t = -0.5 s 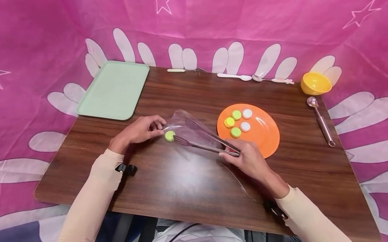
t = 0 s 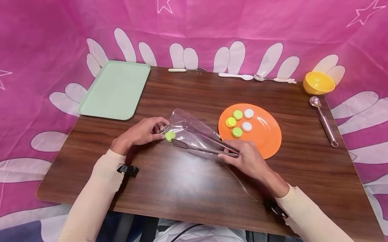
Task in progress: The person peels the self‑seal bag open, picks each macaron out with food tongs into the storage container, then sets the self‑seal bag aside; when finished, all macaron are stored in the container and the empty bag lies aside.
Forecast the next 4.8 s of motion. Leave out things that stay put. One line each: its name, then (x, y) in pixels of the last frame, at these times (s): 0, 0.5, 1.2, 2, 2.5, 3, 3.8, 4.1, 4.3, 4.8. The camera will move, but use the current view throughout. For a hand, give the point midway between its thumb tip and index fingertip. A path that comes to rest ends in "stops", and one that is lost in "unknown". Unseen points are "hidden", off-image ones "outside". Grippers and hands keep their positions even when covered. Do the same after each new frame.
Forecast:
metal food tongs: (208, 143) (205, 144) (207, 147) (208, 147) (211, 153) (214, 151) (221, 152) (231, 154) (243, 152) (285, 147)
green macaron: (170, 136) (172, 137) (173, 139) (179, 138) (185, 146) (188, 145) (190, 142) (198, 143) (209, 138) (257, 122)
left hand: (169, 132) (171, 135) (169, 136) (166, 135) (168, 136) (167, 136) (167, 135) (163, 131) stops
right hand: (224, 154) (217, 154) (221, 156) (221, 157) (228, 163) (231, 163) (239, 161) (249, 163) (261, 162) (301, 161)

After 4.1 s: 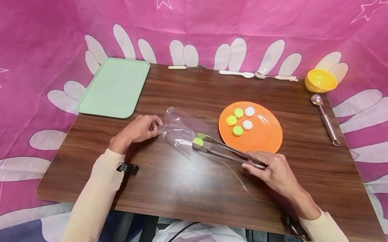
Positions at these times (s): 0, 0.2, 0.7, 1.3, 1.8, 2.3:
metal food tongs: (232, 153) (243, 151) (286, 146) (287, 146) (305, 137) (303, 140)
clear plastic self-seal bag: (184, 132) (184, 129) (184, 128) (184, 128) (185, 126) (185, 121)
green macaron: (198, 142) (209, 137) (258, 121) (257, 125) stops
right hand: (249, 163) (262, 162) (302, 161) (305, 160) (321, 154) (317, 156)

